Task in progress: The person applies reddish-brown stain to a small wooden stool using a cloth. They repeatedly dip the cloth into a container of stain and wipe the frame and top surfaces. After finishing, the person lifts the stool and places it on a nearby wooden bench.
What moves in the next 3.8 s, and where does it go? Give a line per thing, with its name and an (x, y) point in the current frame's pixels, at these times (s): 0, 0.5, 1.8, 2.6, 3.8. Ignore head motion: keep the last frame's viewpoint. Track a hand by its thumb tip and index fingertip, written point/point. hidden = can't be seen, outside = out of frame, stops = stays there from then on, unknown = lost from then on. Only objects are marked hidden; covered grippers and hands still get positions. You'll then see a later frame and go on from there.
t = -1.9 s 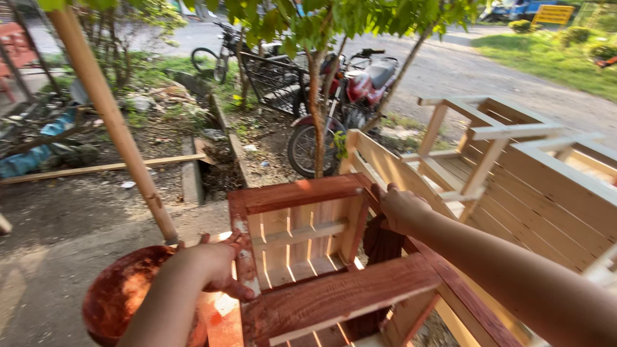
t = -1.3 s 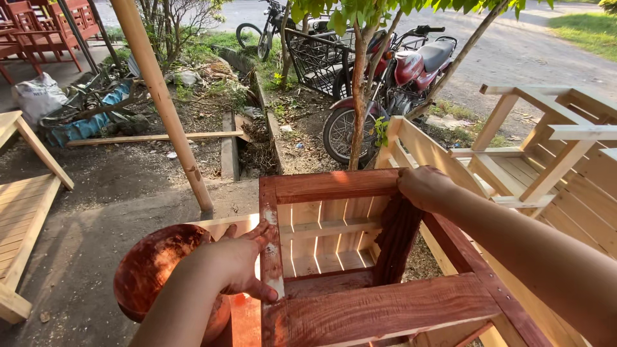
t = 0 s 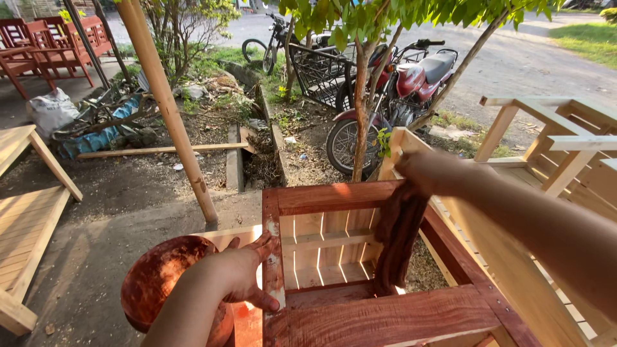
reddish-brown stained cloth: (399, 229) (395, 228) (372, 194) (375, 193) (437, 270)
left hand: (272, 317)/(273, 236) (263, 309)/(265, 234) (293, 268)/(273, 217) (350, 170)/(358, 153) (270, 275)/(258, 264)
right hand: (400, 197)/(405, 177) (409, 187)/(402, 179) (384, 131)/(382, 130) (407, 183)/(385, 210) (413, 280)/(430, 263)

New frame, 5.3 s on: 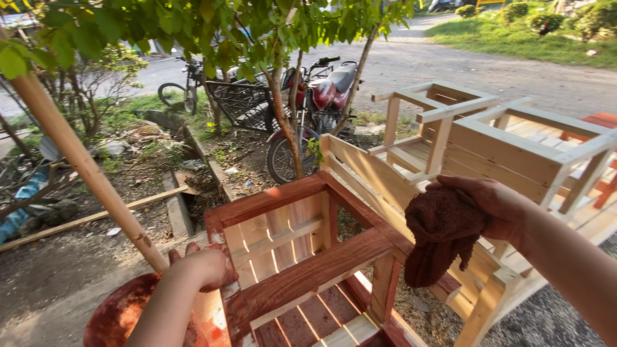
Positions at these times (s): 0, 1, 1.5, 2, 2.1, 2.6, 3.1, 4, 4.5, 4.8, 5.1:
reddish-brown stained cloth: (442, 227) (395, 235) (330, 186) (317, 153) (306, 144) (213, 209) (215, 215) (230, 258) (259, 331) outside outside
left hand: (235, 276)/(220, 258) (221, 312)/(205, 294) (214, 326)/(208, 277) (217, 321)/(208, 264) (219, 318)/(208, 262) (205, 306)/(188, 276) (156, 336)/(145, 314) (209, 332)/(204, 311) (176, 320)/(176, 301) (202, 335)/(194, 316) outside/(197, 335)
right hand: (444, 182)/(427, 193) (389, 239)/(395, 228) (324, 186)/(327, 185) (308, 146)/(311, 138) (298, 134)/(301, 122) (204, 194)/(205, 193) (210, 224)/(220, 208) (225, 265)/(235, 250) (259, 340)/(260, 311) outside outside

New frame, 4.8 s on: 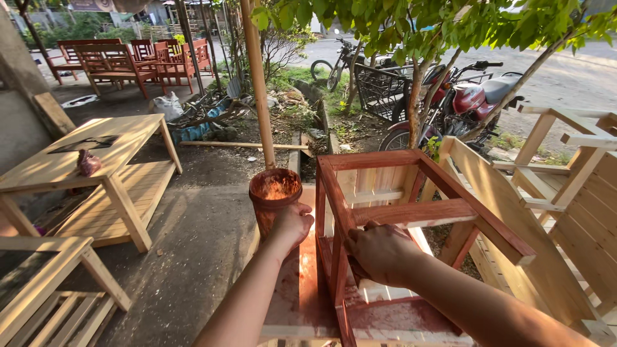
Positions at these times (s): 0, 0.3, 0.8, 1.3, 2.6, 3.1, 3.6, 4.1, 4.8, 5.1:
reddish-brown stained cloth: (357, 258) (370, 274) (377, 228) (356, 255) (331, 206) (331, 256) (421, 202) (435, 203) (346, 211) (341, 212)
left hand: (315, 218)/(312, 208) (320, 228)/(312, 217) (326, 219)/(322, 233) (316, 240)/(349, 257) (350, 285)/(301, 213) (345, 281)/(296, 209) (343, 278)/(302, 203) (348, 279)/(317, 194) (341, 288)/(318, 202) (306, 255)/(307, 211)
right hand: (351, 261)/(356, 247) (360, 275)/(362, 257) (386, 203)/(374, 198) (349, 250)/(356, 241) (330, 204)/(333, 197) (330, 257)/(333, 245) (406, 195)/(407, 199) (425, 202)/(435, 202) (349, 205)/(353, 203) (334, 203)/(347, 212)

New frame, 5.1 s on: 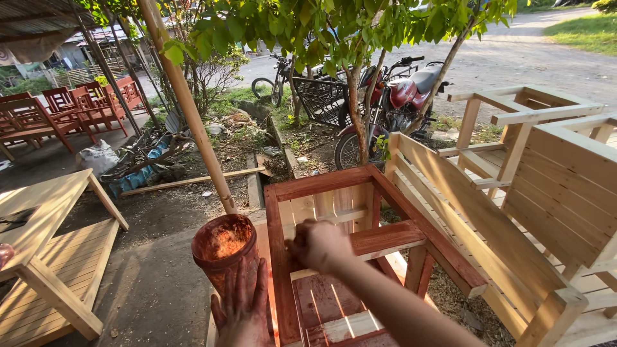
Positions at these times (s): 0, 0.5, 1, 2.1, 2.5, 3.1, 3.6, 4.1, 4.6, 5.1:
reddish-brown stained cloth: (298, 251) (403, 214) (304, 245) (424, 213) (380, 223) (291, 252) (376, 219) (403, 229) (394, 239) (375, 233)
left hand: (274, 304)/(262, 258) (318, 346)/(273, 247) (262, 319)/(275, 253) outside/(266, 252) outside/(268, 244) (323, 343)/(272, 250) (325, 341)/(283, 240) (289, 338)/(255, 258) (385, 273)/(343, 219) (366, 239)/(353, 237)
right hand: (289, 243)/(305, 248) (391, 220)/(405, 206) (302, 241)/(309, 232) (413, 220)/(422, 209) (368, 229)/(379, 221) (282, 258)/(292, 247) (394, 182)/(370, 196) (406, 139)/(401, 132) (365, 157)/(359, 153) (385, 172)/(384, 163)

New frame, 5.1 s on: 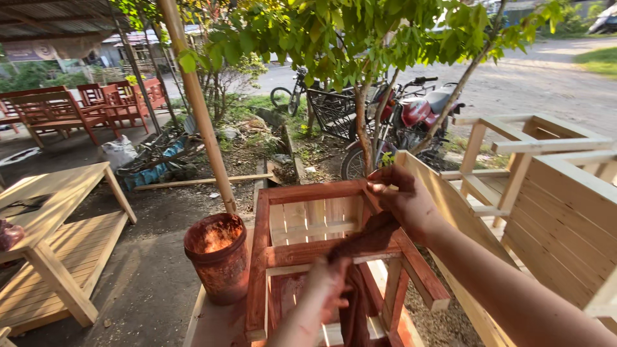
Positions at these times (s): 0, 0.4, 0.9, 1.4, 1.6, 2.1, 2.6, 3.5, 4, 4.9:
reddish-brown stained cloth: (357, 253) (362, 225) (372, 193) (385, 176) (372, 182) (359, 202) (362, 199) (429, 292) (474, 293) (380, 245)
left hand: (349, 257)/(338, 254) (333, 199)/(343, 200) (344, 205)/(335, 198) (283, 246)/(280, 230) (260, 260)/(260, 245) (223, 287)/(217, 273) (240, 299)/(220, 282) (277, 260)/(247, 236) (278, 261)/(248, 236) (272, 263)/(250, 246)
right hand: (369, 192)/(370, 183) (362, 248)/(354, 226) (410, 166)/(389, 166) (399, 147)/(387, 143) (367, 152)/(359, 153) (340, 198)/(346, 175) (357, 200)/(353, 184) (425, 296)/(413, 271) (453, 274)/(428, 259) (372, 271)/(368, 223)

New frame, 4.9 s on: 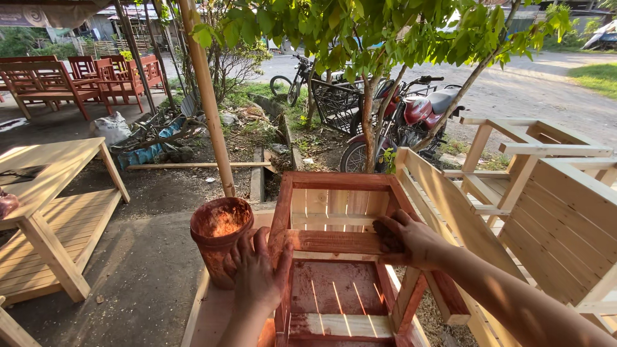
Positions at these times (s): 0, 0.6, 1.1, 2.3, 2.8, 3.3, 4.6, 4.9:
reddish-brown stained cloth: (390, 237) (314, 241) (283, 255) (305, 231) (293, 275) (306, 312) (300, 268) (297, 264)
left hand: (288, 247)/(264, 230) (288, 252)/(266, 233) (286, 254)/(264, 233) (257, 242)/(245, 235) (269, 240)/(257, 232) (260, 240)/(253, 236) (266, 239)/(257, 235) (269, 238)/(259, 234)
right hand: (381, 261)/(378, 215) (319, 281)/(307, 223) (293, 278)/(276, 254) (295, 212)/(297, 204) (297, 246)/(294, 241) (306, 281)/(299, 280) (299, 249)/(295, 243) (296, 251)/(298, 240)

